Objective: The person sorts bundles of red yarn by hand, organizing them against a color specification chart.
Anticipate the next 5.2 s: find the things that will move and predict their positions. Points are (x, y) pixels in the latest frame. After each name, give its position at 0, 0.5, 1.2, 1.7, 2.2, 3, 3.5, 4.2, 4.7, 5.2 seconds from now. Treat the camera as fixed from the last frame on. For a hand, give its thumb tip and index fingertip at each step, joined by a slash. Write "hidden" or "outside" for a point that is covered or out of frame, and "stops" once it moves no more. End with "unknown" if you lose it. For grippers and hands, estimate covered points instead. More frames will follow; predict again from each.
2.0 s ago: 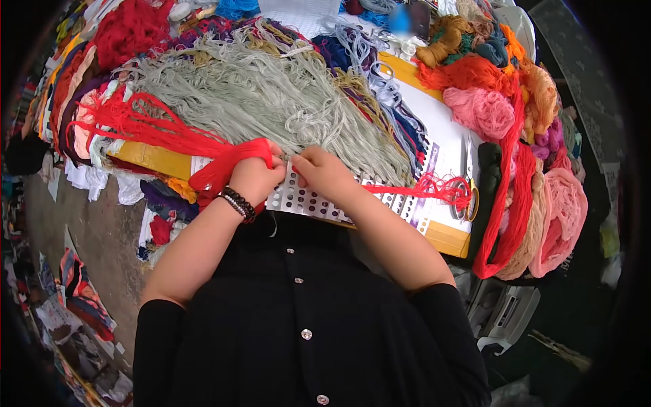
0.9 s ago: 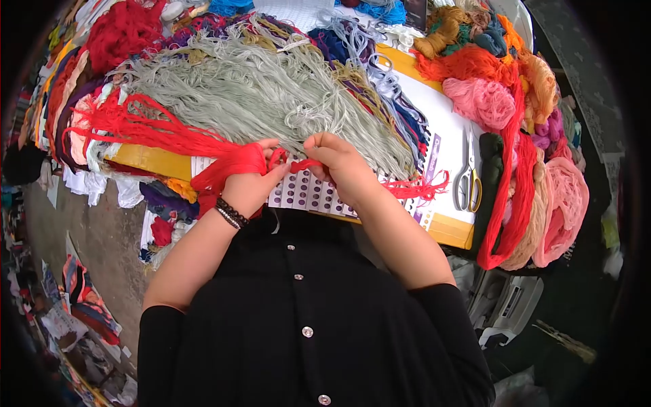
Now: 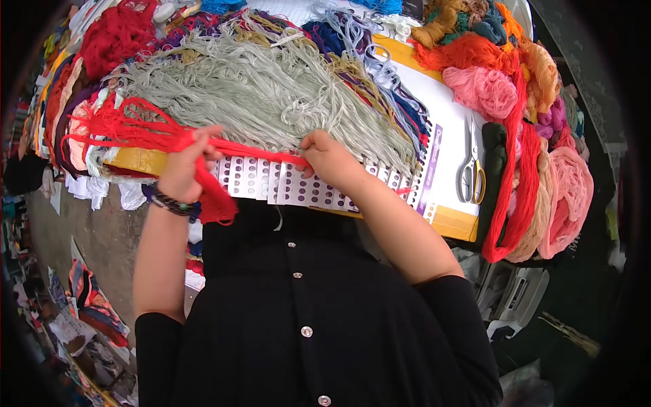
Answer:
thick red yarn bundle: (206, 183) (150, 185) (186, 223) (180, 224) (177, 221) (183, 221) (172, 220) (185, 220) (150, 218) (149, 243)
thin bunch of red yarn strands: (262, 154) (211, 146) hidden hidden hidden hidden hidden hidden hidden hidden
thin bunch of red yarn strands: hidden hidden hidden hidden hidden hidden hidden hidden (255, 178) (480, 185)
left hand: (204, 135)/(215, 129) (127, 151)/(139, 137) (217, 232)/(222, 189) (208, 232)/(215, 196) (204, 228)/(212, 189) (207, 227)/(218, 198) (185, 218)/(195, 198) (207, 223)/(221, 192) (100, 219)/(100, 187) (79, 223)/(80, 211)
right hand: (306, 153)/(304, 151) (293, 170)/(288, 164) (209, 222)/(209, 227) (208, 224)/(203, 227) (203, 221)/(200, 230) (207, 222)/(202, 230) (222, 192)/(218, 199) (210, 218)/(204, 224) (335, 144)/(322, 140) (548, 141)/(548, 134)

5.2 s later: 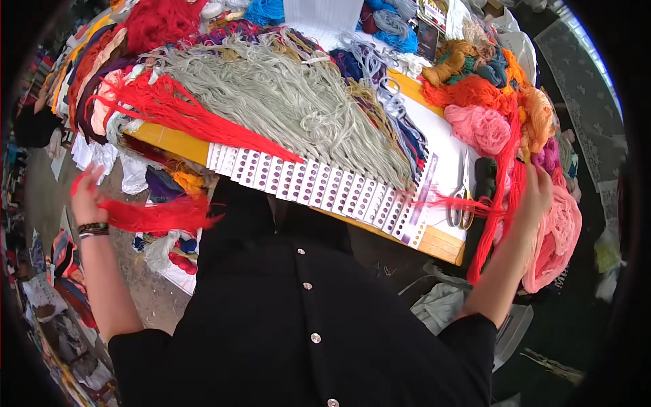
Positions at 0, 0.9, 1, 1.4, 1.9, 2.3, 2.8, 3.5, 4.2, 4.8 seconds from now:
thick red yarn bundle: (151, 216) (259, 156) (259, 157) (266, 151) (261, 158) (199, 155) (185, 143) (254, 139) (172, 152) (191, 171)
thin bunch of red yarn strands: (468, 206) (407, 188) (406, 189) (398, 190) (394, 191) (253, 141) (241, 137) (254, 136) (242, 102) (242, 102)
left hand: (89, 174)/(93, 165) (314, 161)/(311, 156) (312, 162)/(309, 158) (313, 150)/(311, 144) (308, 154)/(317, 151) (185, 99)/(196, 88) (179, 96)/(180, 84) (281, 156)/(278, 150) (153, 99)/(162, 91) (211, 180)/(223, 153)
right hand: (531, 166)/(532, 161) (323, 161)/(324, 173) (321, 159)/(326, 167) (330, 163)/(329, 161) (332, 163)/(326, 160) (331, 165)/(328, 158) (332, 167)/(327, 160) (326, 168)/(326, 160) (293, 190)/(288, 182) (215, 176)/(208, 179)

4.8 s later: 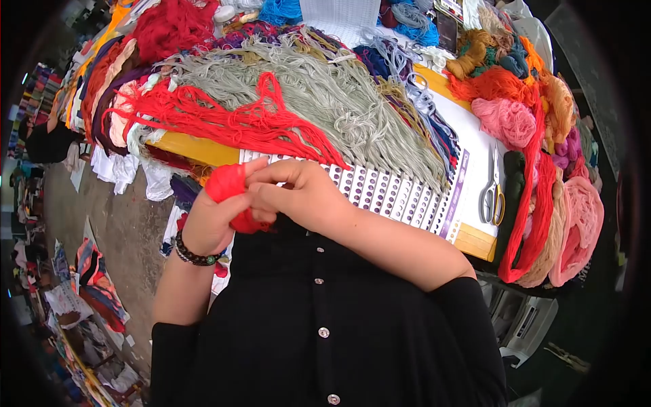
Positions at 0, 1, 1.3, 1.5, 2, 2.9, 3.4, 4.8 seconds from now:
thick red yarn bundle: (229, 185) (225, 192) (235, 195) (230, 193) (237, 192) (236, 194) (218, 198) (303, 164)
thin bunch of red yarn strands: hidden hidden hidden hidden hidden hidden (300, 164) (454, 194)
left hand: (251, 194)/(261, 164) (246, 199)/(259, 170) (263, 208)/(272, 173) (252, 204)/(265, 173) (261, 203)/(272, 168) (253, 200)/(270, 175) (171, 182)/(178, 159) (363, 169)/(361, 160)
right hand: (257, 190)/(249, 193) (266, 182)/(261, 189) (258, 197)/(257, 206) (260, 194)/(255, 201) (261, 189)/(263, 201) (262, 196)/(257, 199) (340, 143)/(334, 140) (375, 169)/(370, 178)

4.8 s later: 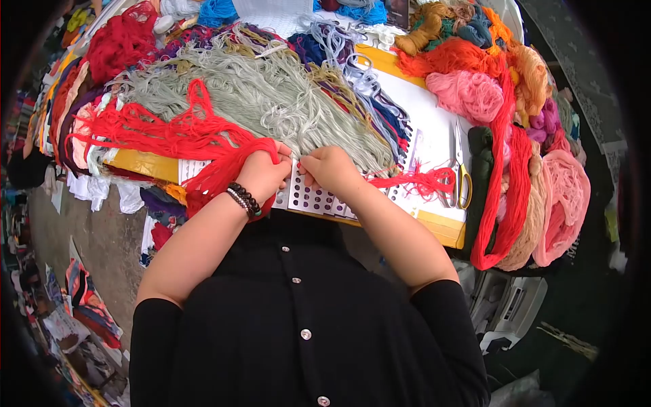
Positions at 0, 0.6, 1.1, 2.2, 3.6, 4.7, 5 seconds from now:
thick red yarn bundle: (230, 168) (229, 161) (237, 167) (213, 193) (165, 210) (175, 213) (169, 211)
thin bunch of red yarn strands: (402, 181) (389, 183) (392, 188) (263, 158) hidden hidden hidden
left hand: (292, 165)/(291, 155) (289, 154)/(285, 146) (296, 168)/(305, 150) (214, 136)/(227, 130) (180, 212)/(190, 193) (199, 222)/(208, 188) (189, 217)/(198, 195)
right hand: (306, 163)/(304, 173) (311, 165)/(309, 162) (317, 161)/(312, 155) (312, 164)/(309, 160) (193, 210)/(189, 210) (193, 214)/(196, 222) (193, 213)/(189, 214)

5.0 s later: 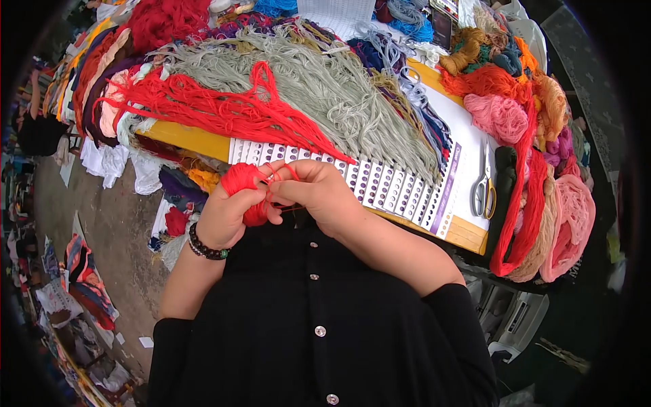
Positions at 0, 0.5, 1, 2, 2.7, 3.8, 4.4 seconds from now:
thick red yarn bundle: (242, 182) (226, 178) (254, 185) (206, 183) (270, 186) (316, 155) (328, 150)
thin bunch of red yarn strands: hidden (285, 157) (284, 168) (371, 167) (464, 209) (451, 205) (445, 204)
left hand: (262, 191)/(275, 170) (245, 173)/(261, 159) (277, 202)/(287, 164) (142, 172)/(143, 149) (329, 172)/(342, 171) (366, 164)/(362, 155) (376, 156)/(368, 146)
right hand: (275, 187)/(270, 187) (304, 159)/(300, 159) (275, 183)/(278, 195) (501, 155)/(496, 149) (399, 178)/(397, 178) (376, 163)/(374, 175) (389, 166)/(383, 161)

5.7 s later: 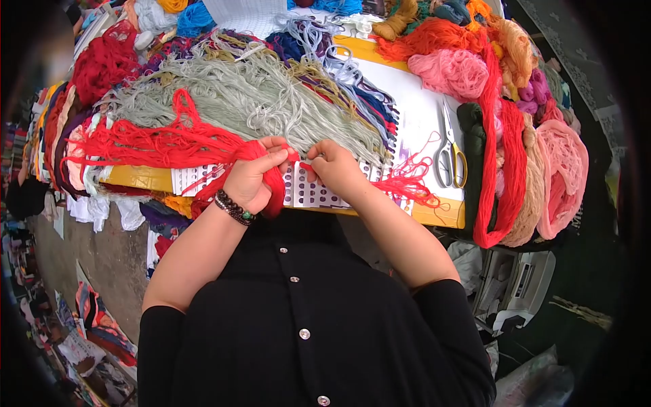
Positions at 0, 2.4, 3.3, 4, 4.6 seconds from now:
thick red yarn bundle: (244, 161) (29, 173) (198, 164) (199, 174) (194, 180)
thin bunch of red yarn strands: (397, 186) (231, 151) hidden hidden hidden
right hand: (317, 162)/(312, 158) (308, 165)/(313, 156) (224, 177)/(218, 181) (229, 178)/(223, 183) (223, 187)/(220, 188)

